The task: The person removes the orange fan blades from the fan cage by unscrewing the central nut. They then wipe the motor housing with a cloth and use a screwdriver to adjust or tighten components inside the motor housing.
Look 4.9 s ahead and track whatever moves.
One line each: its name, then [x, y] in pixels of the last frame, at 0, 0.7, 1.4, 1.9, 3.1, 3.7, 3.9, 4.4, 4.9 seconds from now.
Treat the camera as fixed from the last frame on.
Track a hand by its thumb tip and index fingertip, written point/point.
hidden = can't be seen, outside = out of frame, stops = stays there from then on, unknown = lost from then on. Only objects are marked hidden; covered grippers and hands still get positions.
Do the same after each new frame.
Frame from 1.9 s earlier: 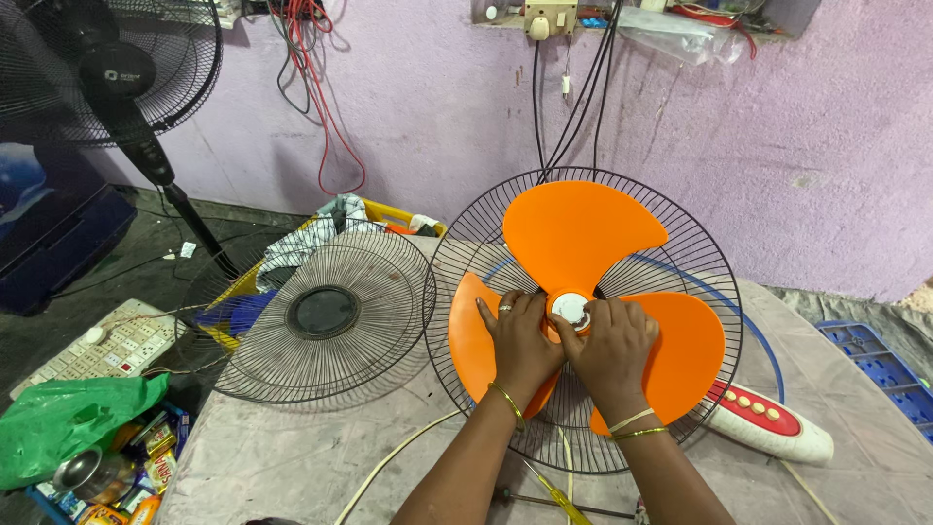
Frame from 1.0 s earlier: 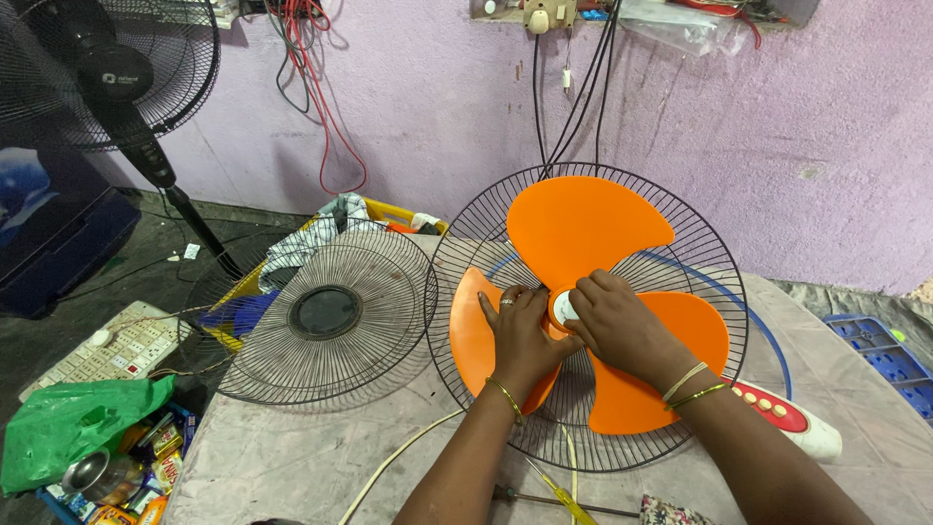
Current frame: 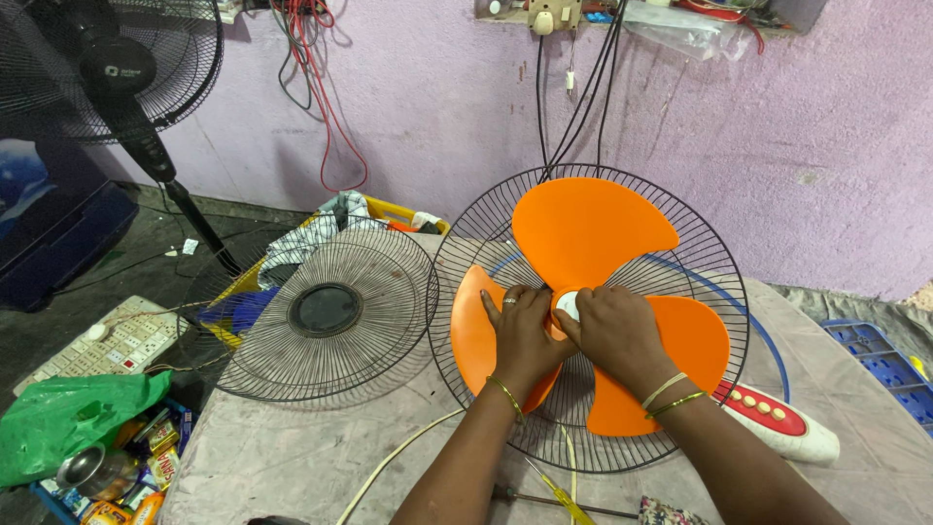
left hand: [578, 333]/[554, 303] [587, 346]/[553, 300] [560, 318]/[547, 306] [580, 378]/[547, 295] [581, 364]/[546, 301] stops
right hand: [557, 316]/[592, 317] [580, 333]/[580, 307] [554, 319]/[584, 314] [584, 339]/[572, 307] [563, 329]/[592, 307] [569, 339]/[585, 301] [580, 324]/[593, 302] [571, 326]/[598, 317] [584, 332]/[597, 314]

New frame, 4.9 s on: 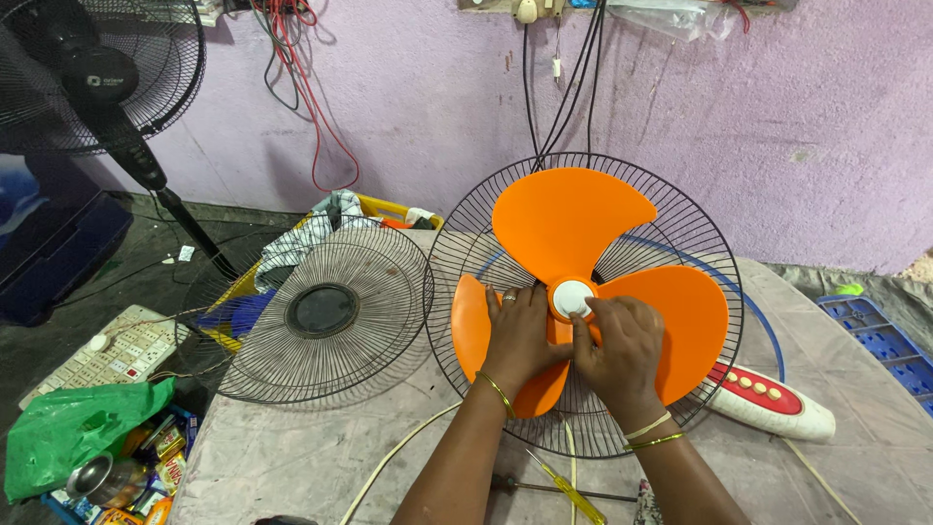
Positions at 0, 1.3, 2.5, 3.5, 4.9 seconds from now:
white plastic blade nut: [571, 298] [584, 341] [415, 398] [393, 417] [393, 417]
left hand: [579, 346]/[540, 289] [580, 364]/[539, 285] [430, 408]/[415, 384] [477, 303]/[472, 305] [442, 300]/[439, 301]
right hand: [575, 318]/[588, 299] [580, 335]/[597, 321] [654, 292]/[662, 288] [694, 298]/[695, 293] [729, 283]/[721, 275]

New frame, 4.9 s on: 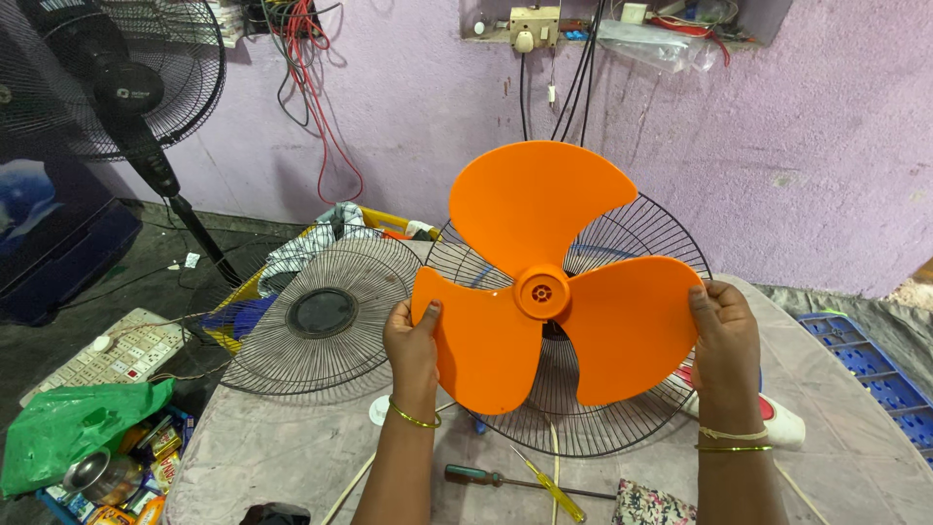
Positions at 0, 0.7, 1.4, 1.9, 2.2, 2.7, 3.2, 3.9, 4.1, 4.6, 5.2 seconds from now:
orange three-blade fan propeller: [541, 293] [350, 257] [280, 348] [293, 358] [298, 362] [308, 362] stops
floral patterned cloth: [656, 505] [656, 505] [656, 505] [656, 505] [656, 505] [656, 505] [652, 514] [609, 288] [569, 310] [588, 303] [567, 337]
left hand: [435, 300]/[432, 300] [280, 335]/[279, 324] [194, 418]/[192, 427] [183, 414]/[150, 431] [195, 392]/[148, 401] [288, 354]/[245, 352] [506, 361]/[489, 348] [540, 391]/[537, 332] stops
right hand: [699, 287]/[693, 281] [699, 286]/[684, 288] [688, 287]/[675, 292] [692, 282]/[683, 287] [701, 293]/[695, 298] [639, 420]/[644, 408] outside/[639, 485] [620, 303]/[620, 285] [562, 339]/[572, 319] [613, 313]/[594, 297] [582, 366]/[571, 350]

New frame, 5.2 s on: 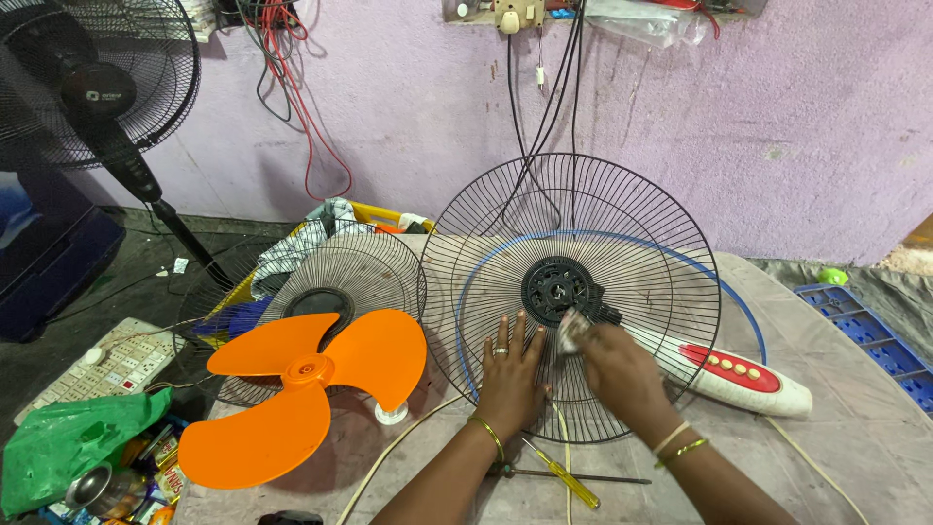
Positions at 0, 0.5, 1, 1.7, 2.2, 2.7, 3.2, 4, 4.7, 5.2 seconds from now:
floral patterned cloth: [574, 331] [558, 347] [604, 239] [494, 209] [455, 254] [488, 233] [545, 183] [649, 341] [591, 310] [489, 276]
left hand: [548, 388]/[540, 326] [545, 387]/[541, 325] [550, 390]/[541, 326] [552, 393]/[541, 328] [552, 391]/[541, 336] [552, 395]/[543, 330] [553, 392]/[543, 329] [549, 391]/[543, 327] [449, 322]/[430, 293] [437, 320]/[415, 297]
right hand: [588, 356]/[576, 341] [576, 386]/[553, 361] [611, 266]/[598, 250] [506, 240]/[499, 225] [465, 279]/[456, 272] [472, 262]/[466, 256] [543, 219]/[522, 207] [631, 367]/[626, 335] [604, 350]/[606, 314] [508, 315]/[502, 288]

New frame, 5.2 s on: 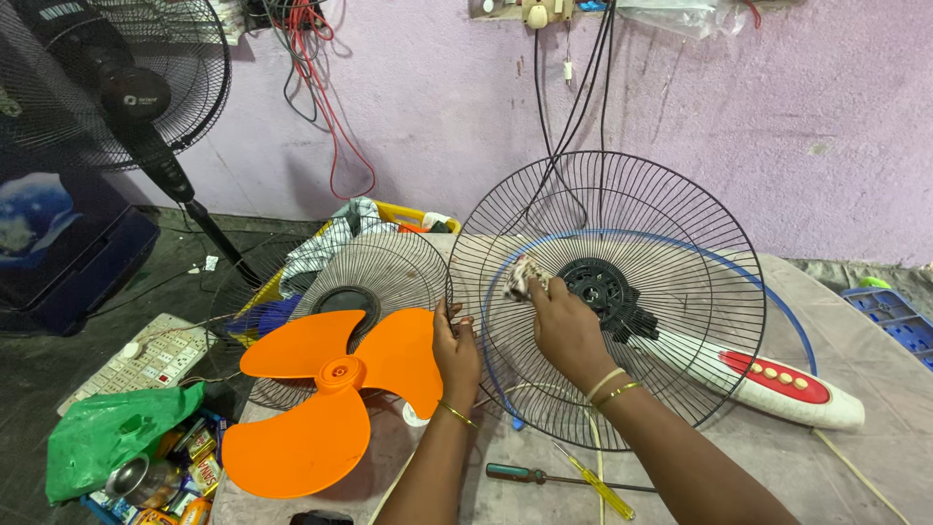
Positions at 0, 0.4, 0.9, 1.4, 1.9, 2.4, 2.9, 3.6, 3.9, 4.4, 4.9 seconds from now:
floral patterned cloth: [526, 277] [478, 322] [472, 263] [515, 362] [607, 412] [674, 300] [602, 353] [577, 397] [677, 252] [609, 264] [614, 342]
left hand: [466, 320]/[444, 297] [459, 315]/[446, 297] [461, 315]/[446, 298] [482, 317]/[441, 298] [494, 332]/[446, 300] [569, 386]/[539, 314] [565, 385]/[536, 313] [550, 381]/[537, 311] [568, 391]/[537, 317] stops
right hand: [539, 317]/[534, 289] [493, 356]/[481, 329] [483, 301]/[478, 268] [515, 392]/[504, 379] [636, 422]/[611, 404] [675, 341]/[693, 301] [628, 373]/[610, 336] [611, 410]/[579, 388] [690, 285]/[693, 256] [630, 282]/[600, 266] [630, 375]/[606, 346]

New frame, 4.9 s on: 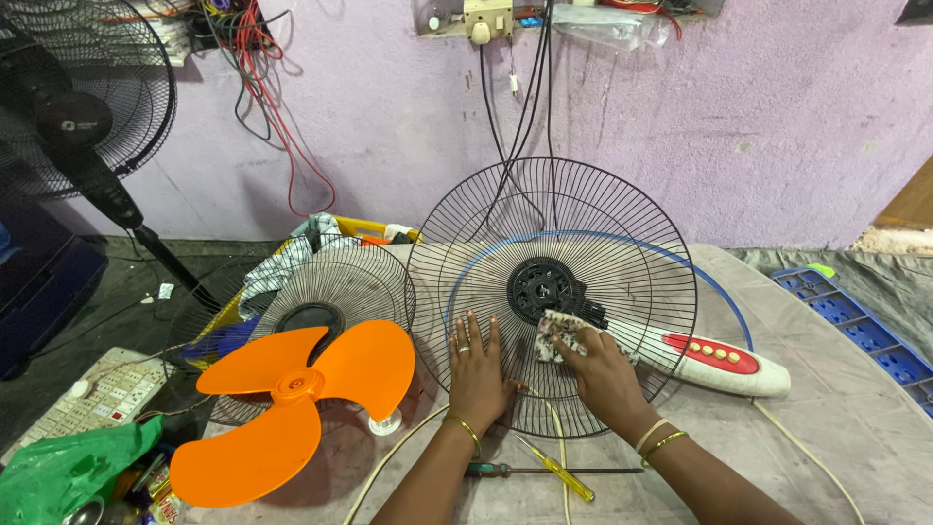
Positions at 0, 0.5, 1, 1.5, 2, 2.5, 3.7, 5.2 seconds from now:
floral patterned cloth: [563, 335] [651, 376] [620, 215] [649, 325] [590, 407] [623, 190] [492, 346] [716, 474]
left hand: [520, 383]/[489, 316] [520, 387]/[490, 318] [522, 387]/[490, 317] [519, 384]/[492, 317] [520, 387]/[491, 318] [524, 386]/[492, 317] [479, 340]/[459, 317] [511, 372]/[494, 312]
right hand: [579, 366]/[556, 340] [639, 384]/[642, 389] [612, 234]/[594, 217] [635, 345]/[635, 315] [582, 429]/[585, 429] [624, 218]/[628, 215] [474, 380]/[464, 366] [557, 478]/[558, 457]

